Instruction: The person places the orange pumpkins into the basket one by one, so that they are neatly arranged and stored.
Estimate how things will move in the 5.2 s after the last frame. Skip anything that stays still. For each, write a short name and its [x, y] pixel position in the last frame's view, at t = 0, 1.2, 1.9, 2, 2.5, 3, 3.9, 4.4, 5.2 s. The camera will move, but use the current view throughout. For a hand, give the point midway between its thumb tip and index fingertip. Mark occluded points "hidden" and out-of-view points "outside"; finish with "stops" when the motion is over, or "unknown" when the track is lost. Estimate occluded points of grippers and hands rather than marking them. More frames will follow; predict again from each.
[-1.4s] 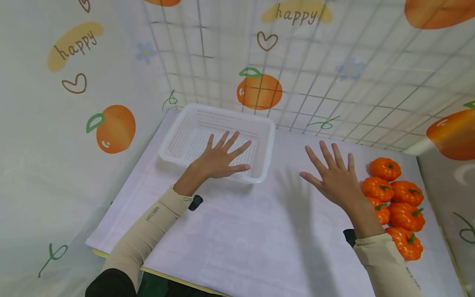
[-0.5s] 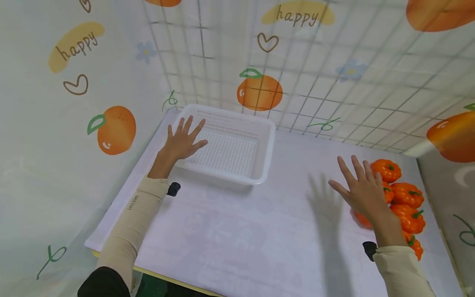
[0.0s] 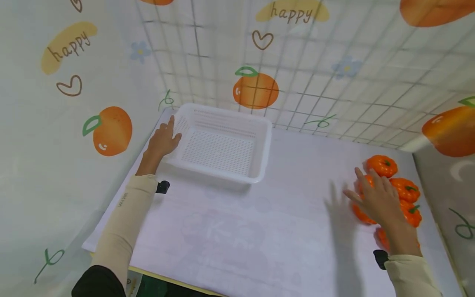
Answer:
white plastic basket: [217, 144] [216, 143] [218, 145] [219, 146] [230, 153] [240, 160] [259, 173] [267, 180] [273, 182]
small orange pumpkin: [367, 210] [368, 207] [366, 206] [366, 206] [364, 203] [357, 188] [333, 160] [312, 152] [271, 154]
left hand: [194, 126] [188, 130] [189, 133] [190, 134] [199, 139] [206, 144] [222, 154] [228, 160] [234, 166]
right hand: [360, 178] [370, 199] [369, 201] [369, 201] [364, 196] [359, 186] [336, 159] [318, 152] [279, 155]

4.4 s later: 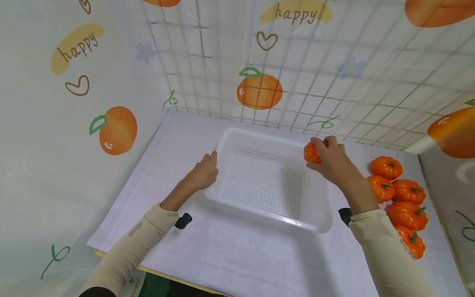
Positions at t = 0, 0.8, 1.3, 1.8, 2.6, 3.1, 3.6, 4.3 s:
white plastic basket: [270, 180] [277, 182] stops
small orange pumpkin: [316, 153] [275, 154] [260, 159] [252, 163] [247, 164] stops
left hand: [232, 160] [237, 166] stops
right hand: [321, 152] [283, 155] [267, 159] [260, 163] [256, 164] [255, 165] [257, 163] [283, 152]

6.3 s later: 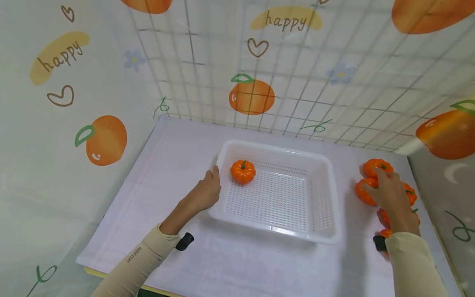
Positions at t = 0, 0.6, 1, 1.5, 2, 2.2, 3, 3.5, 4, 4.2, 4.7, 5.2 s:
small orange pumpkin: [370, 191] [369, 189] [369, 189] [369, 189] [368, 186] [366, 183] [362, 174] [358, 165] [352, 157] [348, 155] [336, 151] [325, 148]
right hand: [376, 176] [369, 177] [368, 180] [368, 180] [366, 179] [365, 176] [364, 169] [360, 161] [355, 154] [351, 152] [340, 149] [329, 147]

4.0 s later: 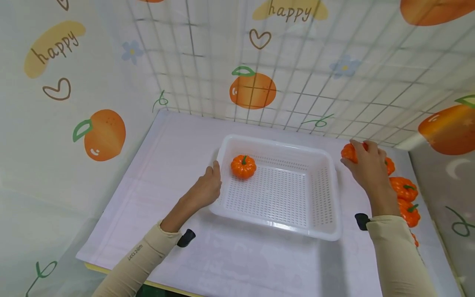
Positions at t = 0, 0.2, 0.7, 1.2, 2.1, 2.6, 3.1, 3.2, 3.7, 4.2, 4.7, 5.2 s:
small orange pumpkin: [354, 153] [350, 151] [338, 147] [328, 144] [310, 143] [294, 146] [278, 154] [276, 156] [270, 163] [268, 168] stops
right hand: [357, 150] [353, 148] [342, 145] [331, 143] [313, 144] [298, 148] [283, 158] [282, 159] [276, 167] [274, 171] stops

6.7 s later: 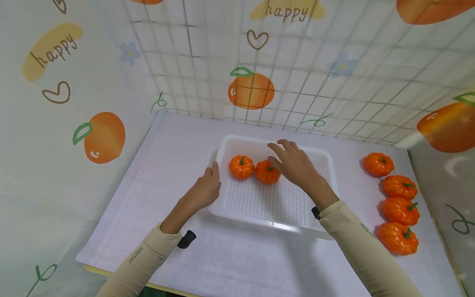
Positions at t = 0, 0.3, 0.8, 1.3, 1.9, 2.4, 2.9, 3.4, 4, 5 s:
small orange pumpkin: [378, 164] [378, 164] [378, 164] [378, 164] [378, 164] [375, 161] [376, 161] [374, 161] [375, 159] [367, 150]
right hand: [282, 153] [296, 148] [333, 139] [365, 141] [380, 148] [376, 153] [376, 154] [377, 157] [377, 157] [372, 147]

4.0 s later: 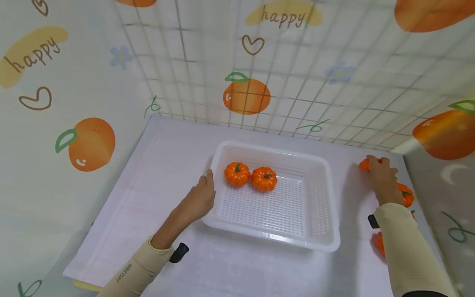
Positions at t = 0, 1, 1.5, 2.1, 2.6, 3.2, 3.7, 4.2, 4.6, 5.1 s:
small orange pumpkin: [373, 167] [365, 158] [356, 150] [338, 147] [322, 147] [307, 150] [292, 159] [289, 169] [289, 175] [289, 180]
right hand: [374, 163] [369, 154] [360, 146] [344, 145] [327, 147] [312, 151] [299, 161] [296, 172] [295, 178] [295, 182]

